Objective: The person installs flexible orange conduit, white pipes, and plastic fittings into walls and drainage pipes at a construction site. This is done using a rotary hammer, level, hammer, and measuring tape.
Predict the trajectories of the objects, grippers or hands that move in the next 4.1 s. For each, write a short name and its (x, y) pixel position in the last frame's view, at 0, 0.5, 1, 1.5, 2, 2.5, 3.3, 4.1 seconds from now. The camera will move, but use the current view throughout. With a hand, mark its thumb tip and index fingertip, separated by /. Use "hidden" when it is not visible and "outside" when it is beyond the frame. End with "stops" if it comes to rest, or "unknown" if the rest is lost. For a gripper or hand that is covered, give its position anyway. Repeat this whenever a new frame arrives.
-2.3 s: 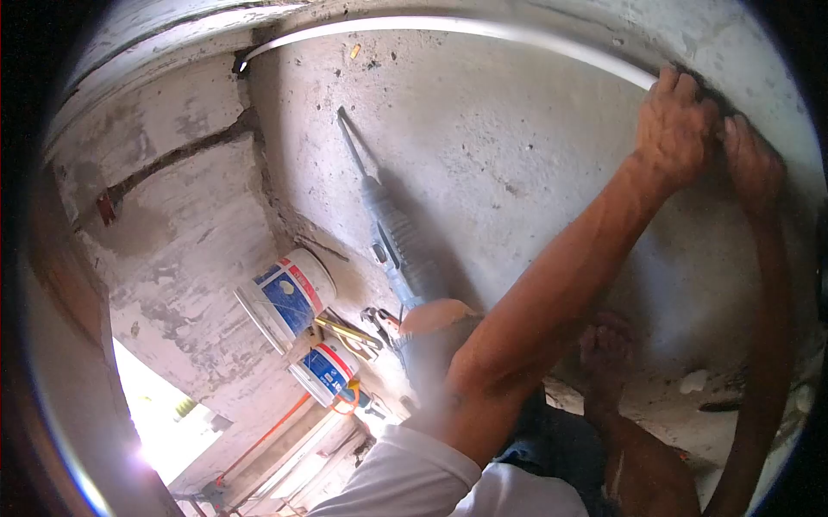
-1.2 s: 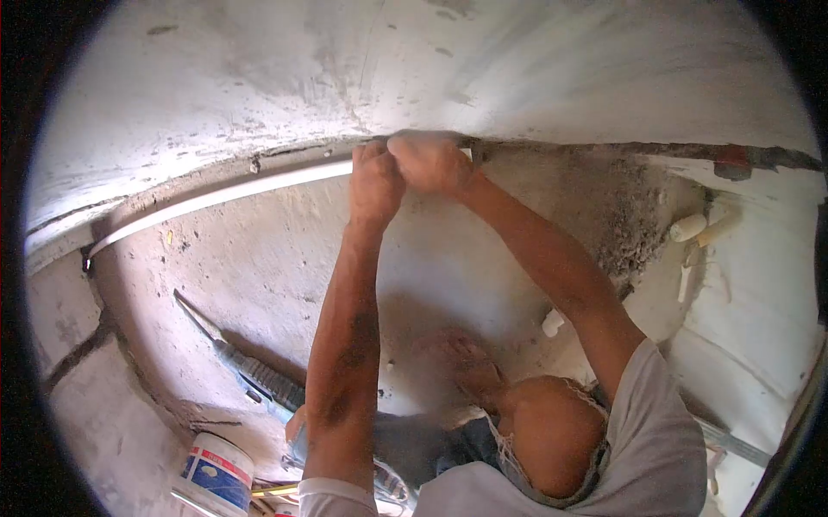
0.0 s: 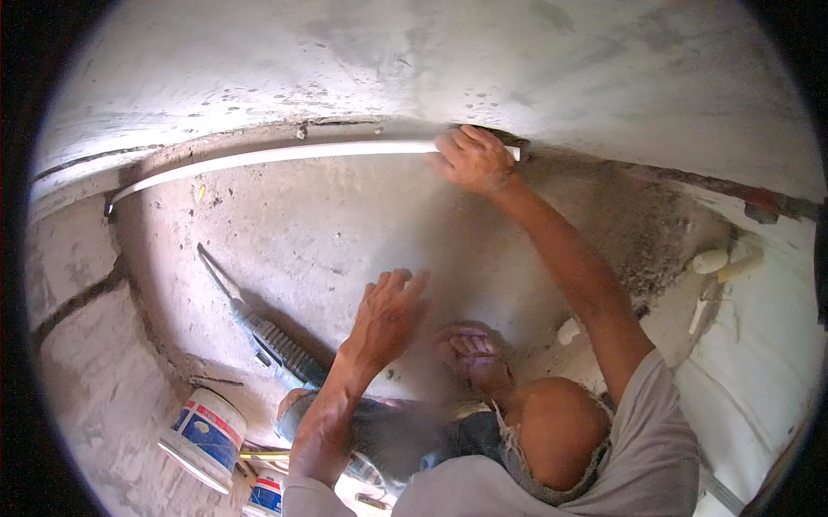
long white plastic pipe: (304, 151) (309, 151) (269, 158) (257, 152) (250, 193) (219, 241) (256, 266) (283, 152)
left hand: (424, 304)/(424, 275) (427, 306)/(428, 274) (417, 325)/(414, 293) (386, 396)/(374, 359) (363, 465)/(347, 434) (347, 510)/(324, 492) outside (354, 430)/(331, 406)
right hand: (433, 155)/(445, 146) (439, 156)/(444, 146) (430, 155)/(442, 145) (433, 165)/(447, 151) (395, 298)/(389, 261) (355, 368)/(366, 328) (359, 350)/(370, 345) (411, 187)/(430, 204)

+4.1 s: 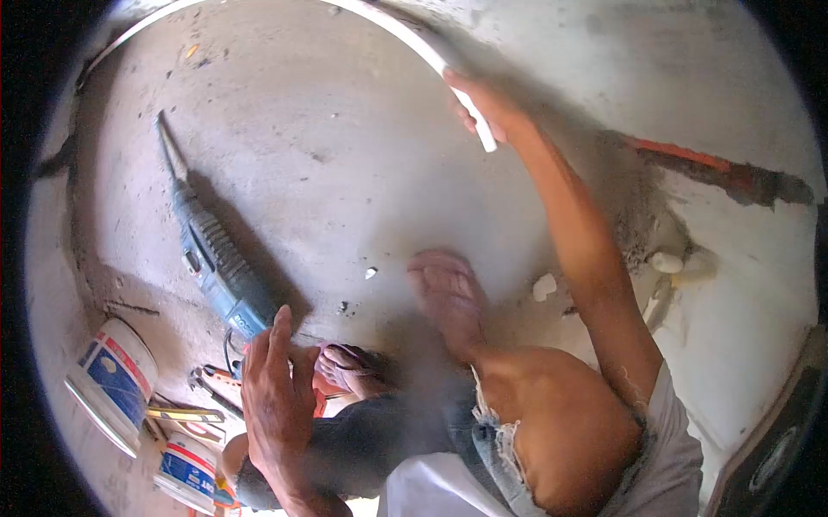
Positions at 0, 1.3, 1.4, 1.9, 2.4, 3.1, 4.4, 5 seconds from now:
long white plastic pipe: (330, 3) (274, 79) (260, 81) (312, 102) (287, 131) (315, 208) (150, 380) (155, 486)
left hand: (312, 357)/(282, 317) (385, 233)/(371, 227) (360, 214)/(349, 215) (386, 160)/(372, 161) (358, 223)/(347, 210) (352, 242)/(335, 218) (224, 348)/(216, 339) (194, 372)/(172, 360)
right hand: (446, 77)/(455, 104) (393, 226)/(374, 251) (367, 254)/(354, 274) (402, 249)/(392, 261) (546, 299)/(548, 269) (400, 311)/(393, 276) (372, 313)/(363, 293) unknown

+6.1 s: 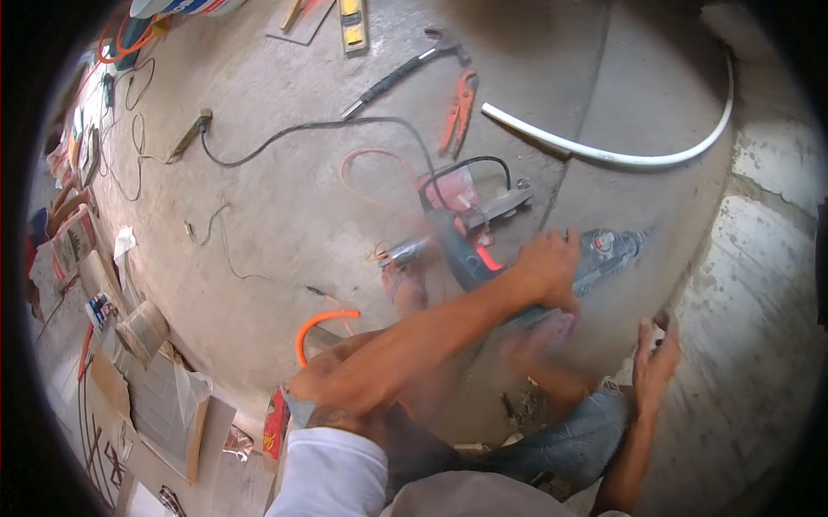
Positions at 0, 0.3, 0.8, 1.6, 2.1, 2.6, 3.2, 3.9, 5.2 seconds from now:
blue corded rotary hammer: (550, 274) (534, 331) (424, 511) hidden (67, 156) (155, 119) (165, 113) (153, 99) (190, 36)
beige power strip: (188, 138) (188, 138) (188, 138) (125, 143) (113, 106) (160, 98) (163, 122) (170, 100) (170, 100)
left hand: (568, 300)/(564, 236) (541, 367)/(569, 291) unknown
right hand: (646, 319)/(661, 309) (632, 327)/(604, 300) unknown

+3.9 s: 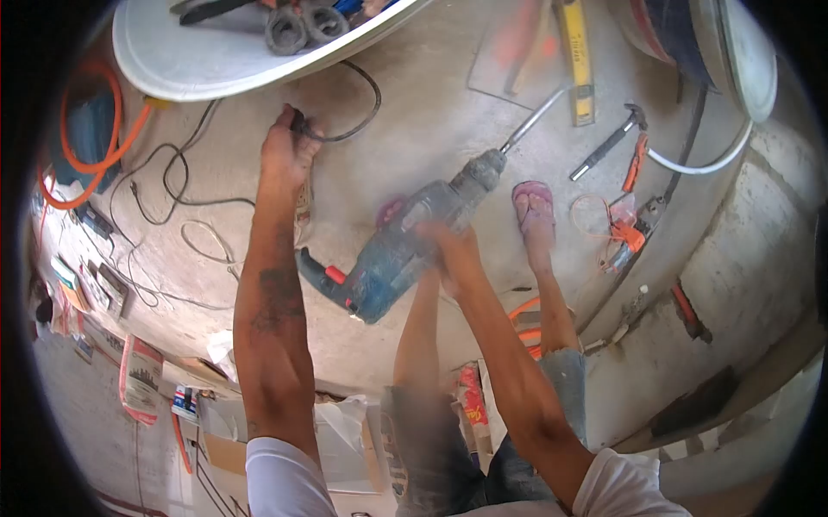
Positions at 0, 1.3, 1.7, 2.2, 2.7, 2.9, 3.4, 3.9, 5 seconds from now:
blue corded rotary hammer: (411, 239) (313, 95) (302, 96) stops
white tee fitting: hidden hidden hidden (776, 388) (776, 388) (776, 388) (776, 388) (776, 388) (636, 455)
left hand: (291, 109)/(305, 110) (266, 147)/(267, 98) (458, 358)/(450, 329) (656, 508)/(666, 470) outside/(592, 511) (612, 491)/(615, 477) (639, 512)/(641, 496) (668, 488)/(663, 480) (624, 469)/(621, 466)
right hand: (424, 227)/(424, 214) (414, 201)/(413, 174) (579, 332)/(580, 308) (603, 466)/(598, 452) (729, 462)/(729, 456) (753, 456)/(757, 454) (768, 420)/(778, 416) (769, 416)/(772, 413) (635, 459)/(633, 449)

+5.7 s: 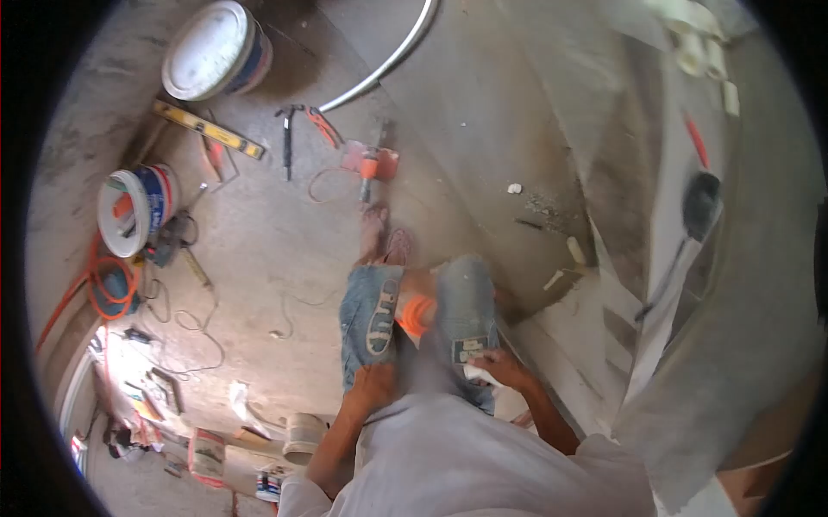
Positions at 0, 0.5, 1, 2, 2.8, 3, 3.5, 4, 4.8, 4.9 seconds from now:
white tee fitting: (479, 374) (470, 211) (515, 177) (566, 160) (564, 157) (571, 161) (568, 160) stops
white elbow fitting: hidden (456, 196) (477, 170) (570, 171) (555, 170) (559, 160) (572, 168) (575, 160) stops
left hand: (404, 381)/(390, 377) (441, 198)/(441, 188) (472, 184)/(472, 179) (522, 192)/(521, 187) (539, 171)/(536, 164) (556, 164)/(557, 157) (560, 157)/(565, 152) stops
right hand: (475, 354)/(473, 348) (455, 184)/(454, 188) (517, 175)/(516, 170) (565, 161)/(568, 158) (564, 160)/(568, 160) (569, 167)/(570, 164) (573, 170)/(572, 165) (574, 161)/(576, 158) stops

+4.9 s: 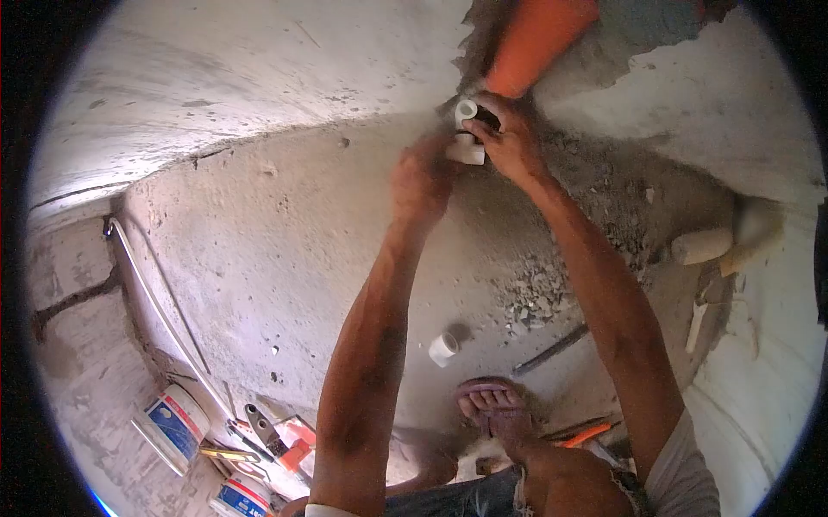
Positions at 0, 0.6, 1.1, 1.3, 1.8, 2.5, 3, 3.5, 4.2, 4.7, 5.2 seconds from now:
pile of concrete rubble: (546, 284) (546, 284) (546, 284) (546, 284) (546, 284) (559, 269) (570, 259) (614, 259) (608, 253) (616, 245) (579, 259)
left hand: (456, 166)/(451, 139) (453, 153)/(448, 128) (457, 152)/(447, 123) (445, 184)/(431, 155) (390, 342)/(374, 319) (383, 349)/(364, 323) (380, 427)/(367, 393) (420, 419)/(410, 386) (410, 414)/(400, 384) (418, 410)/(410, 378) (394, 422)/(383, 393)
right hand: (465, 123)/(474, 99) (466, 115)/(472, 94) (483, 126)/(492, 104) (467, 110)/(472, 94) (532, 182)/(534, 152) (567, 145)/(594, 138) (599, 189)/(613, 178) (502, 159)/(546, 133) (538, 171)/(575, 150) (555, 169)/(599, 156) (609, 206)/(639, 207)

